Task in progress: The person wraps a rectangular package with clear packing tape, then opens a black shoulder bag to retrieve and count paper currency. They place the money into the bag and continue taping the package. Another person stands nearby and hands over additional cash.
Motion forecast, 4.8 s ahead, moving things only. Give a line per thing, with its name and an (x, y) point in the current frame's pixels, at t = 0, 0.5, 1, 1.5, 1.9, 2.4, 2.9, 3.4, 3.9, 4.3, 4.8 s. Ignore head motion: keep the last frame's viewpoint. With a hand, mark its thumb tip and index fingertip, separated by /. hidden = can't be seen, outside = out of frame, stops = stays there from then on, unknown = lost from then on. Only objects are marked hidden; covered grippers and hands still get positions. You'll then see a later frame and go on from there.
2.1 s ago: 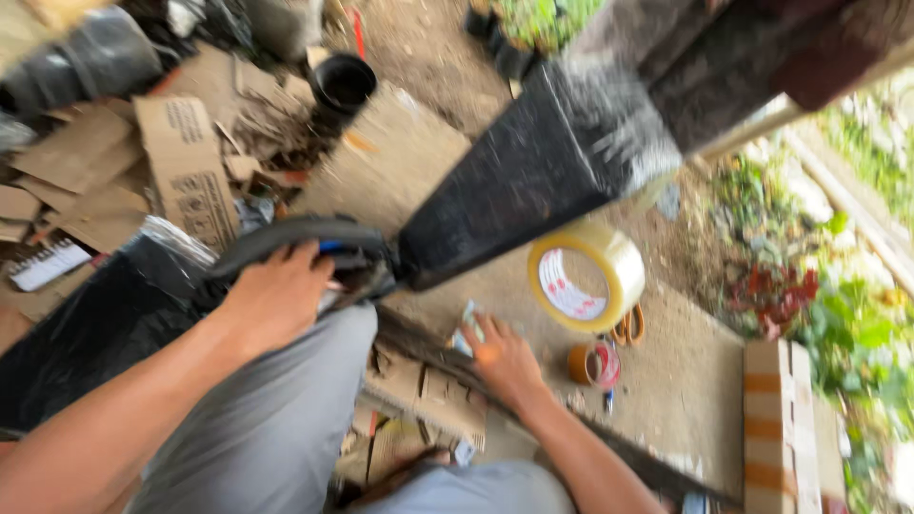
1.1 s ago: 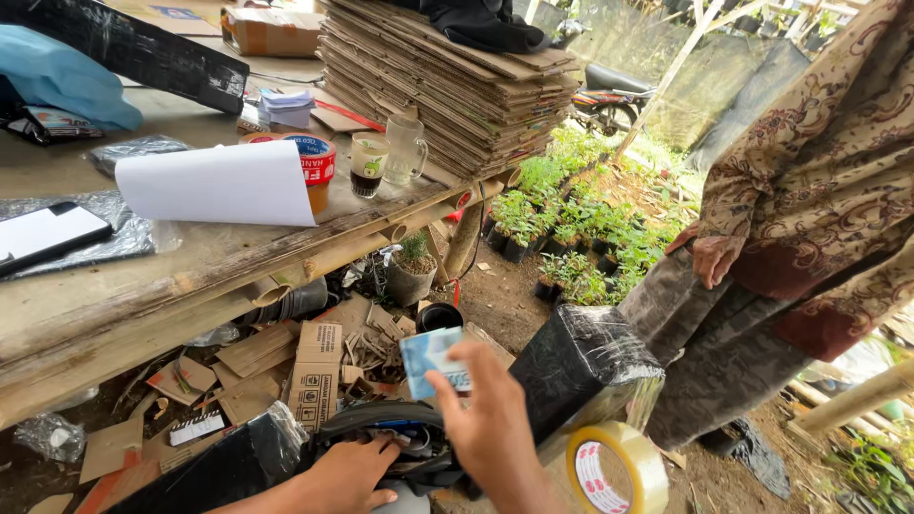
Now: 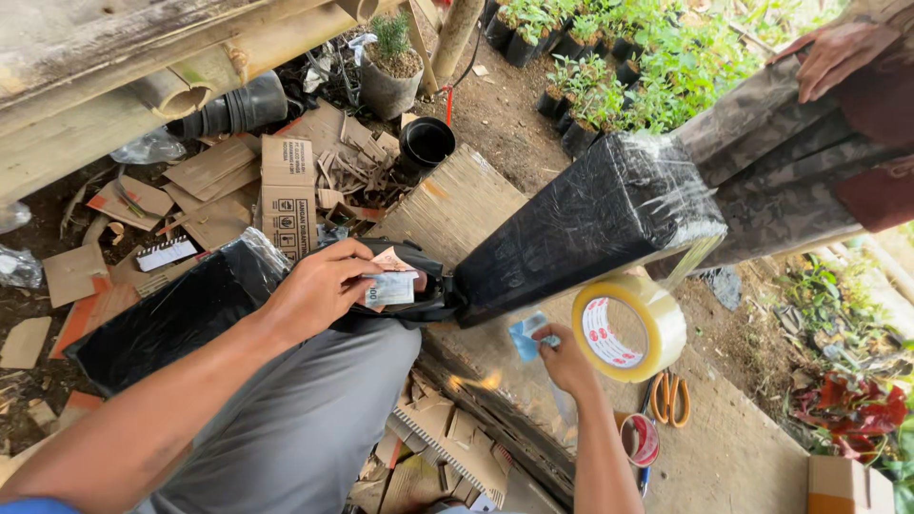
orange banknotes: (391, 263) (399, 312) (413, 306) (455, 334) (470, 360) (503, 363) (479, 355) (476, 353) (442, 307) (399, 307) (397, 338)
grey 2000 banknote: (390, 288) (409, 326) (392, 339) (421, 292) (407, 270) hidden hidden hidden hidden hidden hidden
black shoulder bag: (400, 283) (400, 283) (400, 283) (400, 283) (400, 283) (380, 281) (373, 284) (354, 281) stops
left hand: (368, 288)/(377, 272) (356, 342)/(376, 324) (367, 329)/(371, 317) (388, 306)/(409, 289) (381, 277)/(396, 261) (376, 317)/(396, 299) (430, 338)/(414, 288) (489, 297)/(520, 282) (426, 257)/(446, 246) (391, 256)/(400, 259) (367, 239)/(387, 271)
right hand: (536, 349)/(535, 335) (400, 351)/(413, 306) (429, 316)/(414, 317) (493, 321)/(481, 325) (502, 332)/(490, 321) (516, 328)/(523, 322) (492, 351)/(504, 306) (474, 344)/(468, 327) (462, 331)/(452, 328) (410, 352)/(404, 327) (408, 367)/(418, 347)

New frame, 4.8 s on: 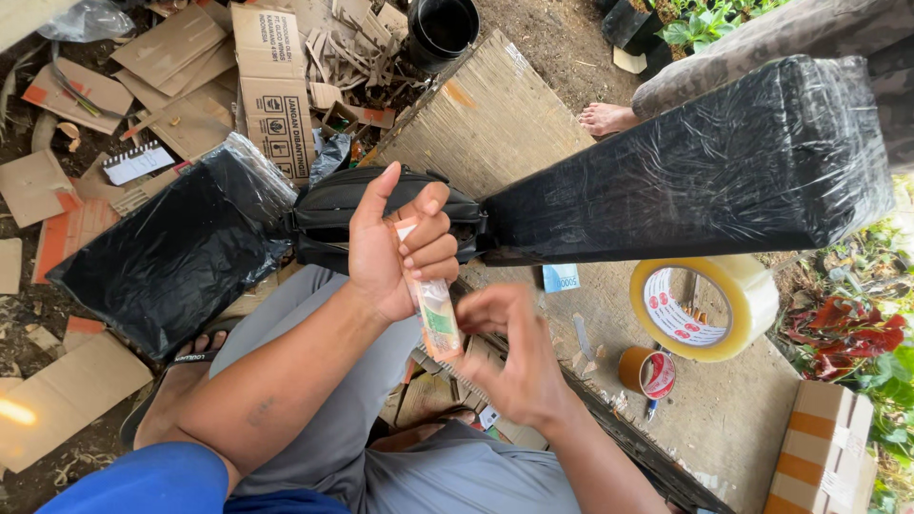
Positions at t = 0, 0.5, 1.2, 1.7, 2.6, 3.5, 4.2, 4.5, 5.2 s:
orange banknotes: (431, 297) (455, 294) (475, 254) (485, 244) (484, 312) (483, 321) (540, 258) (478, 245) (499, 319)
left hand: (391, 162)/(422, 211) (273, 114)/(326, 152) (475, 235)/(488, 212) (470, 234)/(489, 229) (471, 337)/(510, 340) (452, 323)/(493, 327) (446, 325)/(485, 323) (480, 267)/(520, 239) (504, 317)/(539, 317)
right hand: (448, 336)/(459, 310) (469, 314)/(453, 325) (504, 292)/(480, 286) (518, 278)/(502, 269) (486, 320)/(506, 271) (513, 311)/(514, 298) (589, 309)/(585, 288) (517, 328)/(493, 301) (535, 306)/(559, 272)

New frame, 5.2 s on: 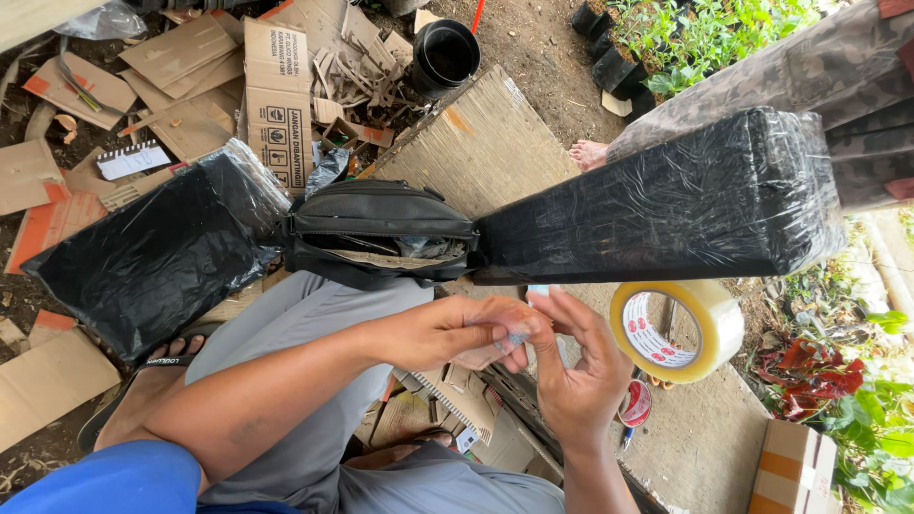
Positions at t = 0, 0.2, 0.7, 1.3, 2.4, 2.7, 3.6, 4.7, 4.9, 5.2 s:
orange banknotes: (497, 331) (496, 337) (497, 343) (495, 345) (522, 347) (523, 348) (532, 313) (498, 360) (505, 357) (543, 349)
left hand: (502, 330)/(535, 332) (500, 346)/(531, 355) (500, 357)/(521, 380) (500, 355)/(517, 380) (501, 362)/(504, 375) (489, 381)/(498, 382) (479, 349)/(526, 380) (504, 367)/(526, 386) (497, 368)/(522, 382) (486, 368)/(528, 374)
right hand: (532, 320)/(556, 288) (536, 321)/(550, 298) (540, 320)/(551, 300) (542, 320)/(550, 299) (565, 320)/(543, 315) (571, 324)/(542, 318) (573, 357)/(577, 332) (538, 339)/(536, 324) (547, 338)/(547, 321) (598, 350)/(599, 337)

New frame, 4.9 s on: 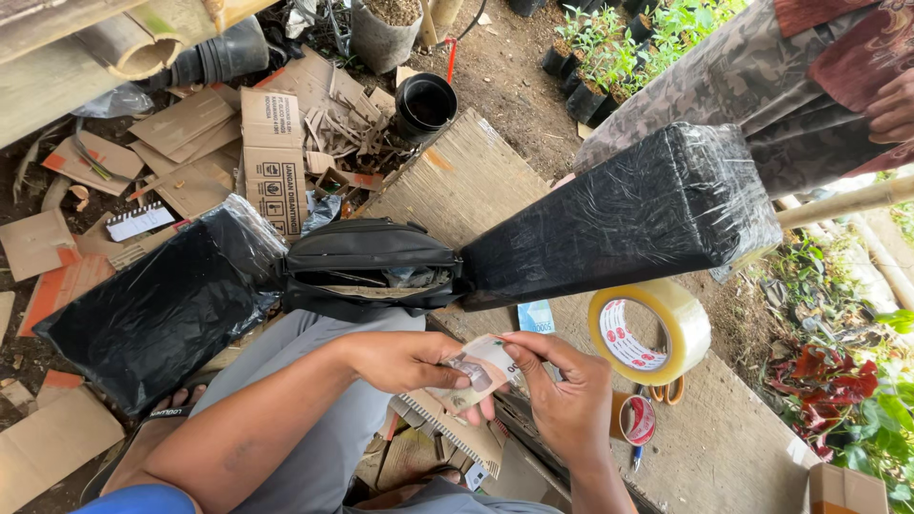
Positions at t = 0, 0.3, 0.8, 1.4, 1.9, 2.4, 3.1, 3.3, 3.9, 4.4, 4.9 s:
orange banknotes: (474, 371) (498, 355) (460, 321) (342, 241) (337, 240) (387, 273) (394, 251) (418, 256) (419, 275) (368, 251) (369, 256)
grey 2000 banknote: hidden hidden hidden hidden hidden (430, 245) (426, 276) (429, 296) (440, 322) (404, 292) (410, 313)
black shoulder bag: (371, 267) (371, 267) (371, 267) (371, 267) (392, 257) (312, 267) stops
left hand: (468, 383)/(495, 394) (453, 381)/(500, 386) (428, 343)/(514, 374) (342, 220)/(369, 197) (325, 205)/(367, 205) (404, 272)/(417, 253) (397, 264)/(408, 246) (405, 272)/(416, 254) (411, 296)/(454, 277) (374, 261)/(422, 253) (396, 273)/(423, 249)
right hand: (511, 348)/(509, 332) (549, 351)/(546, 337) (488, 361)/(476, 337) (427, 313)/(408, 289) (404, 302)/(396, 293) (449, 298)/(437, 270) (429, 306)/(448, 297) (442, 292)/(471, 288) (445, 286)/(446, 288) (420, 313)/(450, 277) (435, 326)/(433, 336)

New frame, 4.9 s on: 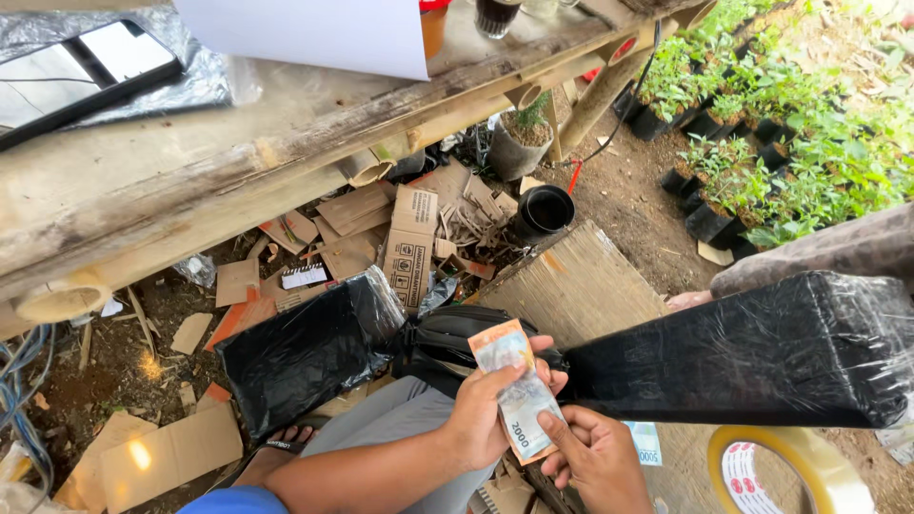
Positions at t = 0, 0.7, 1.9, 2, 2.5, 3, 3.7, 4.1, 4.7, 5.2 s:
orange banknotes: (497, 340) (481, 347) hidden hidden (540, 424) (510, 398) (554, 449) (504, 375) (529, 339) (503, 331)
grey 2000 banknote: (521, 400) (495, 393) (511, 385) (515, 384) (518, 409) (510, 446) (538, 389) (542, 381) (527, 379) (538, 372)
left hand: (520, 360)/(545, 342) (487, 330)/(504, 334) (505, 343)/(496, 333) (517, 338)/(506, 333) (521, 347)/(527, 335) (513, 343)/(514, 360) (504, 336)/(542, 324) (542, 378)/(579, 367) (542, 383)/(569, 360) (529, 354)/(557, 341)
right hand: (542, 419)/(536, 428) (519, 435)/(522, 414) (525, 430)/(543, 410) (531, 421)/(550, 410) (531, 423)/(549, 382) (518, 458)/(508, 424) (563, 417)/(567, 394) (563, 417)/(583, 386) (556, 414)/(557, 400) (555, 412)/(551, 409)

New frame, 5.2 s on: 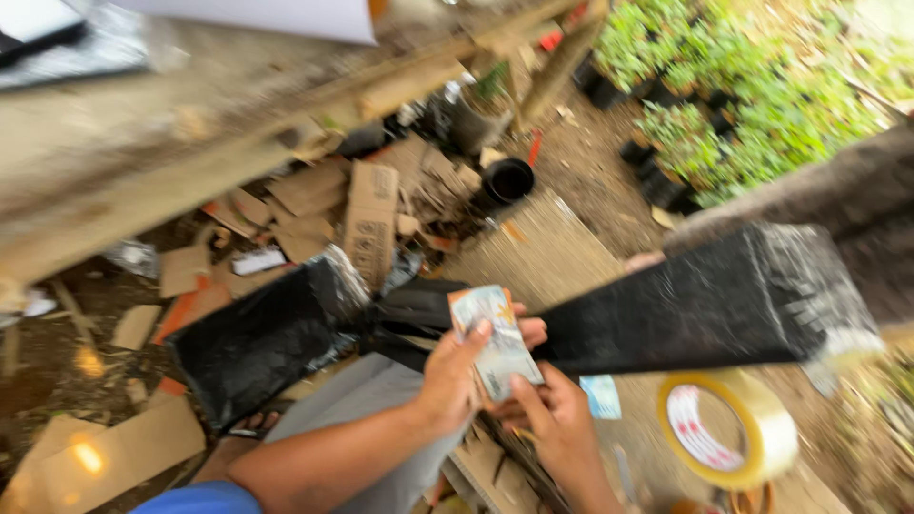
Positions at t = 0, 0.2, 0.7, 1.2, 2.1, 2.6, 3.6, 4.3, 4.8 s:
orange banknotes: (460, 304) (482, 321) (499, 331) (439, 296) (434, 280) (452, 294) (490, 204) (870, 43) outside
grey 2000 banknote: (496, 343) (514, 364) (522, 386) (501, 356) hidden hidden hidden hidden hidden
black shoulder bag: (417, 321) (417, 321) (417, 321) (417, 321) (456, 322) (439, 324) stops
left hand: (485, 325)/(513, 312) (512, 342)/(529, 334) (496, 332)/(521, 339) (437, 284)/(457, 283) (429, 266)/(454, 271) (449, 277)/(476, 286) (488, 187)/(513, 182) (866, 2)/(888, 43) outside/(897, 107)
right hand: (512, 380)/(509, 378) (518, 372)/(545, 359) (528, 366)/(531, 352) (518, 372)/(513, 354) (449, 387)/(478, 350) outside outside (872, 60)/(862, 48) outside

